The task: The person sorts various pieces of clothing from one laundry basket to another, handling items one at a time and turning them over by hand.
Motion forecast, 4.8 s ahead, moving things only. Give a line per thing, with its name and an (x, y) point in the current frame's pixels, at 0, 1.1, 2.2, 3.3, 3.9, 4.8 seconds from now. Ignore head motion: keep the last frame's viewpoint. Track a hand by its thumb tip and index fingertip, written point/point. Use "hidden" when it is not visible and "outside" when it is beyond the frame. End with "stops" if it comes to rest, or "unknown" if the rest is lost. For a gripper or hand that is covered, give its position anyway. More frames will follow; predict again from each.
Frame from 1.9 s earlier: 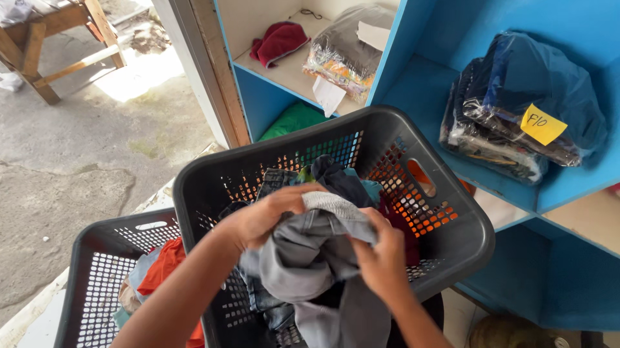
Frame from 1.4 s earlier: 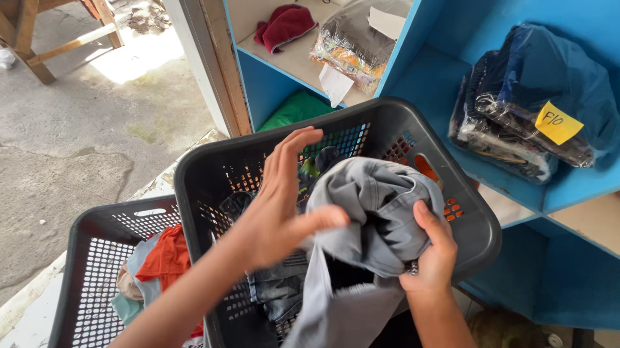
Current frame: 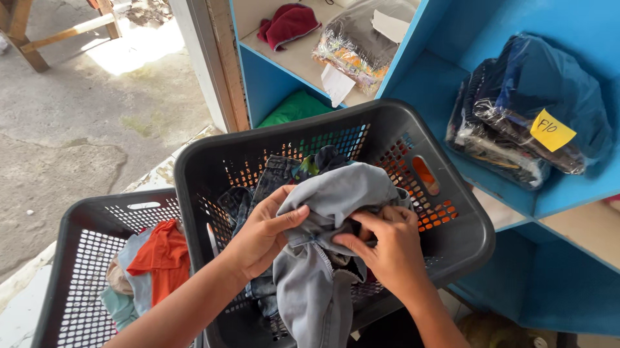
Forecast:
gray pants with ribbed waistband: (329, 232) (328, 200) (311, 234) (315, 225) (303, 229) (273, 221)
left hand: (304, 207)/(309, 193) (298, 160)/(290, 149) (303, 221)/(295, 226) (287, 217)/(278, 195) (284, 209)/(287, 210) (311, 232)/(298, 228)
right hand: (338, 240)/(349, 221) (448, 170)/(441, 180) (320, 312)/(305, 295) (349, 259)/(342, 251) (313, 347)/(316, 340) (318, 271)/(325, 272)

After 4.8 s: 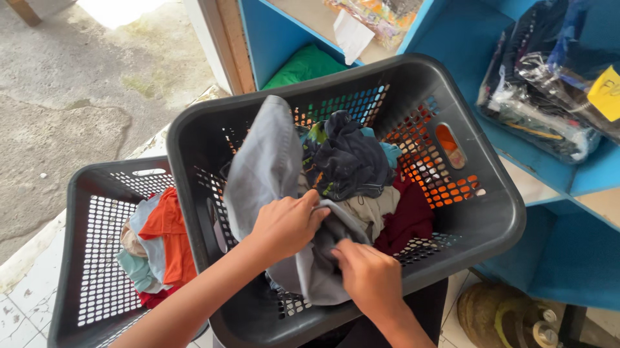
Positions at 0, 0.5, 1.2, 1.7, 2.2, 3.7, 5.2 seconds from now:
gray pants with ribbed waistband: (286, 198) (338, 219) (366, 245) (389, 229) (391, 230) (407, 223) (200, 220)
left hand: (327, 211)/(313, 206) (370, 251)/(357, 182) (379, 186)/(379, 197) (363, 179)/(353, 166) (383, 215)/(393, 211) (393, 200)/(400, 188) (189, 227)/(173, 189)
right hand: (335, 252)/(342, 253) (460, 285)/(448, 284) (450, 207)/(483, 200) (496, 225)/(479, 197) (433, 238)/(441, 204) (494, 214)/(480, 192) (284, 174)/(248, 153)

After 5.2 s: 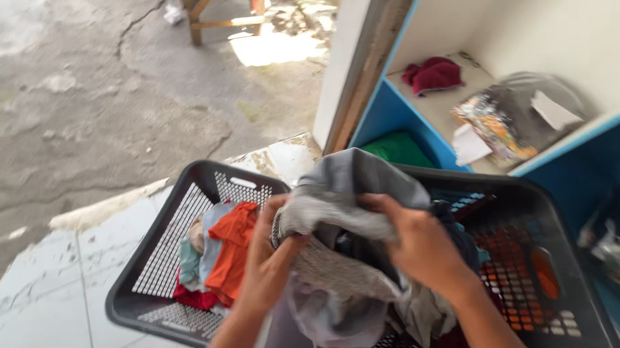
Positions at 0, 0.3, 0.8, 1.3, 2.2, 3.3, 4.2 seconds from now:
gray pants with ribbed waistband: (349, 242) (289, 207) (202, 234) (221, 238) (228, 223) stops
navy blue printed garment: (453, 232) (453, 232) (453, 232) (453, 232) (453, 232) (453, 247) (415, 247)
left hand: (303, 241)/(302, 206) (198, 228)/(103, 175) (136, 276)/(132, 250) (163, 233)/(144, 216) (306, 303)/(305, 281) (411, 273)/(412, 257) (392, 282)/(399, 238)
right hand: (392, 231)/(367, 203) (371, 183)/(321, 123) (253, 197)/(233, 194) (247, 194)/(243, 190) (357, 303)/(359, 294) outside (387, 264)/(391, 249)

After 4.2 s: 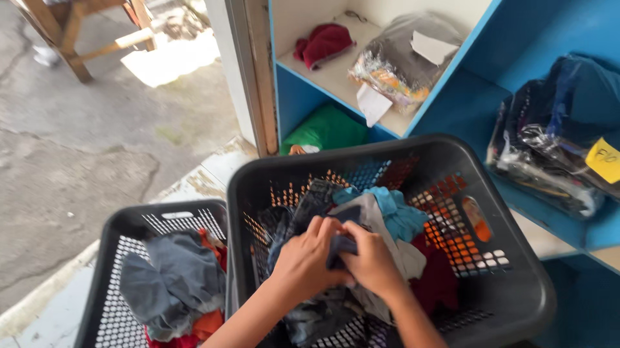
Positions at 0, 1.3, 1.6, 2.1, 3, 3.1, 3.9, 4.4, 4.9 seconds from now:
navy blue printed garment: (334, 246) (360, 275) (378, 279) (379, 276) (435, 296) (426, 305) (373, 258) (411, 266) (375, 273)
left hand: (343, 275)/(335, 231) (357, 291)/(355, 255) (343, 284)/(346, 264) (350, 256)/(360, 252) (425, 308)/(407, 249) (410, 289)/(402, 262) (352, 249)/(348, 247) (394, 284)/(378, 266) (322, 246)/(334, 252)
right hand: (340, 254)/(339, 239) (375, 281)/(380, 233) (408, 273)/(404, 260) (418, 275)/(445, 238) (440, 286)/(433, 288) (416, 281)/(418, 279) (386, 269)/(384, 269) (433, 274)/(432, 281) (415, 266)/(414, 273)

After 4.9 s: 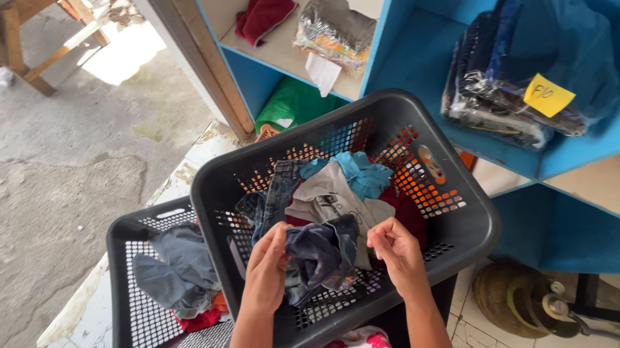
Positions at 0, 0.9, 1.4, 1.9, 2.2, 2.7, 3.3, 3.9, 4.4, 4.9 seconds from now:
navy blue printed garment: (322, 256) (302, 274) (327, 264) (354, 231) (358, 230) (328, 262) (344, 273) (317, 258) (310, 257) (383, 271)
left hand: (282, 233)/(295, 235) (280, 255)/(289, 252) (261, 286)/(268, 246) (355, 279)/(328, 216) (334, 254)/(335, 212) (267, 281)/(280, 252) (318, 246)/(324, 247) (316, 246)/(311, 237) (305, 251)/(300, 244) (330, 283)/(317, 270)
right hand: (369, 234)/(371, 240) (337, 259)/(328, 228) (369, 240)/(365, 219) (359, 243)/(366, 215) (371, 246)/(377, 220) (390, 231)/(382, 218) (361, 229)/(359, 215) (338, 253)/(344, 245) (331, 253)/(334, 245) (501, 253)/(489, 246)

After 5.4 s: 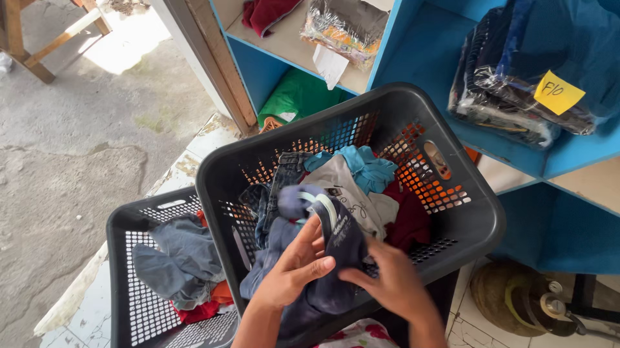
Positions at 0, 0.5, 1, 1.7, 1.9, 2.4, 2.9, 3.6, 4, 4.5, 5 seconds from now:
navy blue printed garment: (315, 253) (312, 238) (327, 222) (309, 204) (318, 206) (348, 214) (334, 244) (371, 256) (360, 249) (362, 251) (347, 264)
left hand: (333, 261)/(333, 212) (312, 246)/(294, 193) (276, 233)/(271, 199) (281, 232)/(286, 241) (290, 238)/(293, 247) (317, 249)/(303, 231) (268, 239)/(266, 236) (346, 277)/(336, 255) (300, 247)/(292, 246) (321, 253)/(315, 249) (334, 243)/(342, 228)
right hand: (348, 264)/(362, 235) (339, 270)/(334, 252) (387, 233)/(387, 216) (345, 265)/(349, 253) (337, 256)/(347, 253) (363, 238)/(367, 234) (398, 234)/(403, 235) (392, 237)/(396, 233) (449, 237)/(457, 233) (397, 242)/(402, 226) (372, 247)/(372, 228)

